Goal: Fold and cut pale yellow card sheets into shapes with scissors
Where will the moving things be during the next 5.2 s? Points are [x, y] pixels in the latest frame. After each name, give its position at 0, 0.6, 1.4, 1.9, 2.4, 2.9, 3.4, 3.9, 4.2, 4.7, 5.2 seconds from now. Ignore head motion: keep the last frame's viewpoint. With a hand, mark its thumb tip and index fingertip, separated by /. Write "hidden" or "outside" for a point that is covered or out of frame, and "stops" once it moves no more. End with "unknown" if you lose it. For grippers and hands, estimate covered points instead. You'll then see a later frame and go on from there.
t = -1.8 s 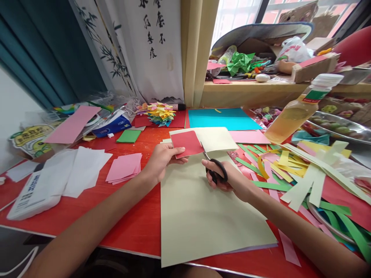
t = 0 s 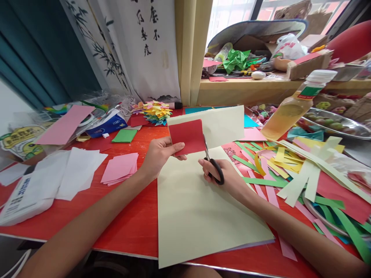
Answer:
black-handled scissors: [211, 164] [210, 164] [212, 163] [212, 164] [214, 163] [214, 162] [216, 161] [213, 161] [225, 149] [235, 144] [218, 155]
red square card on pale yellow stack: [187, 137] [187, 137] [189, 140] [189, 140] [191, 143] [191, 143] [193, 146] [186, 143] [176, 146] [191, 157] [190, 165]
folded pale yellow card strip: [216, 127] [215, 127] [213, 131] [211, 131] [213, 134] [213, 132] [215, 136] [209, 137] [198, 143] [219, 166] [222, 192]
left hand: [187, 144]/[187, 144] [187, 144]/[187, 145] [189, 147]/[189, 149] [189, 147]/[188, 151] [190, 150]/[190, 152] [190, 148]/[190, 153] [193, 153]/[191, 156] [186, 148]/[184, 150] [178, 150]/[174, 153] [186, 160]/[187, 160] [189, 169]/[195, 164]
right hand: [202, 160]/[210, 178] [201, 160]/[212, 181] [202, 159]/[211, 178] [202, 159]/[213, 179] [204, 159]/[213, 176] [203, 159]/[215, 178] [205, 157]/[213, 176] [203, 157]/[209, 178] [216, 146]/[216, 164] [215, 152]/[215, 140] [207, 162]/[208, 161]

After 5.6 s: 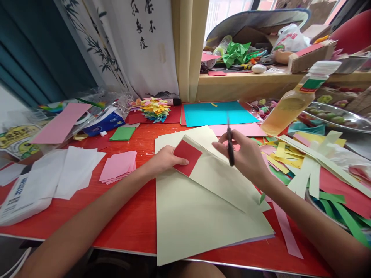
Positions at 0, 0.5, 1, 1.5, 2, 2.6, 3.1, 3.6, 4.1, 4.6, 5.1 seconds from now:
black-handled scissors: [230, 144] [210, 163] [208, 169] stops
red square card on pale yellow stack: [187, 158] [174, 140] [176, 144] [180, 149] [180, 151] [180, 151] [180, 151] [180, 151] stops
folded pale yellow card strip: [216, 175] [202, 136] [202, 137] [205, 139] [205, 136] [208, 135] [205, 137] stops
left hand: [190, 162]/[190, 160] [182, 143]/[180, 145] [184, 145]/[182, 146] [189, 151]/[178, 162] [189, 152]/[184, 152] [190, 152]/[186, 154] [189, 152]/[185, 155] [189, 153]/[185, 157] [191, 153]/[186, 158] stops
right hand: [214, 144]/[220, 145] [198, 165]/[210, 181] [194, 168]/[206, 187] [195, 162]/[202, 185] [196, 163]/[199, 183] [198, 161]/[196, 182] [193, 164]/[205, 185] stops

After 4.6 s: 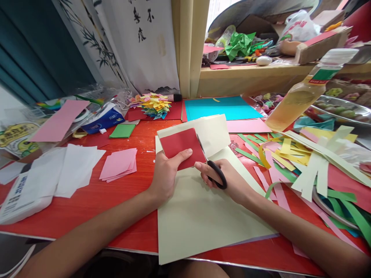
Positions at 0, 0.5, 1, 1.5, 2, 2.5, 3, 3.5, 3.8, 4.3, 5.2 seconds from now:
black-handled scissors: [212, 168] [213, 168] [211, 168] [210, 164] [208, 181] [209, 187] [206, 169] [222, 148] [209, 167] [212, 165] [212, 166]
red square card on pale yellow stack: [183, 149] [184, 150] [183, 150] [180, 142] [182, 154] [186, 159] [176, 131] [173, 137] [171, 137] [184, 148] [186, 151]
folded pale yellow card strip: [209, 134] [210, 134] [209, 135] [207, 135] [205, 94] [197, 148] [201, 133] [202, 135] [201, 135] [215, 138] [217, 138]
left hand: [192, 150]/[186, 155] [193, 149]/[189, 157] [193, 149]/[187, 157] [190, 144]/[187, 145] [172, 146]/[175, 136] [172, 153]/[173, 140] [177, 135]/[180, 128] [181, 137]/[175, 136] [180, 137]/[175, 136] [194, 149]/[190, 152] [197, 151]/[196, 155]
right hand: [195, 165]/[210, 185] [195, 162]/[208, 185] [196, 163]/[211, 186] [198, 157]/[200, 182] [190, 187]/[200, 187] [188, 191]/[197, 187] [191, 175]/[200, 184] [212, 145]/[205, 166] [199, 160]/[203, 189] [202, 155]/[201, 181] [200, 157]/[207, 183]

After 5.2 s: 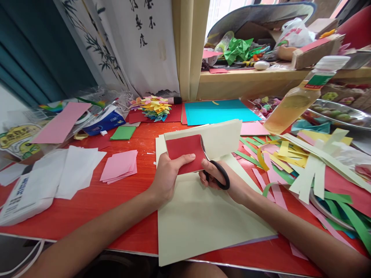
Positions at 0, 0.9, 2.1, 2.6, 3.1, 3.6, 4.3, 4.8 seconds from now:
black-handled scissors: [212, 168] [211, 168] [211, 168] [212, 168] [213, 167] [213, 166] [214, 166] [215, 158]
red square card on pale yellow stack: [186, 153] [186, 153] [187, 155] [188, 156] [189, 158] [191, 159] [193, 160] [190, 157]
folded pale yellow card strip: [216, 141] [215, 140] [216, 140] [220, 143] [224, 144] [228, 145] [231, 150] [231, 150]
left hand: [197, 153]/[196, 157] [197, 153]/[194, 156] [197, 156]/[196, 161] [198, 157]/[197, 163] [197, 159]/[192, 166] [198, 163]/[199, 164] [201, 161]/[201, 162] [199, 160]/[199, 156]
right hand: [200, 159]/[206, 184] [199, 161]/[209, 185] [199, 162]/[210, 184] [198, 162]/[210, 185] [198, 161]/[210, 185] [199, 159]/[211, 184] [201, 160]/[213, 177] [210, 148]/[212, 176]

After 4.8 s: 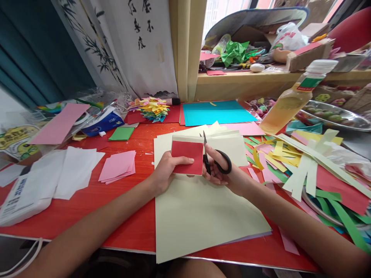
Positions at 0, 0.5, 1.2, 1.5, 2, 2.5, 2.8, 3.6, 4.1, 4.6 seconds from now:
black-handled scissors: [210, 158] [211, 157] [223, 149] [214, 156] [209, 165] stops
red square card on pale yellow stack: [187, 157] [188, 174] [191, 156] [171, 135] [172, 136] [173, 137] [173, 137] [175, 140] [176, 141] [178, 143]
left hand: [196, 160]/[196, 156] [193, 179]/[198, 175] [201, 159]/[202, 157] [181, 139]/[181, 142] [182, 141]/[183, 145] [183, 142]/[184, 147] [183, 141]/[184, 149] [185, 144]/[186, 153] [185, 144]/[186, 152] [187, 147]/[189, 151]
right hand: [206, 148]/[208, 175] [199, 162]/[212, 167] [207, 154]/[217, 161] [202, 154]/[210, 169] [194, 167]/[211, 181] [195, 167]/[213, 180] [195, 167]/[213, 180] [194, 167]/[210, 181] stops

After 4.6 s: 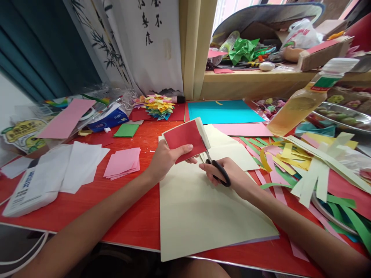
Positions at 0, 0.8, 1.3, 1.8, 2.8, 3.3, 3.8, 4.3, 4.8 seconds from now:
red square card on pale yellow stack: [185, 141] [189, 145] [190, 146] [190, 147] [191, 149] [192, 151] [193, 151] stops
left hand: [195, 145]/[196, 150] [198, 148]/[198, 157] [199, 150]/[198, 158] [199, 151]/[198, 161] [201, 152]/[197, 160] [201, 153]/[199, 161] [203, 154]/[201, 163] [204, 155]/[202, 166] [205, 156]/[207, 167]

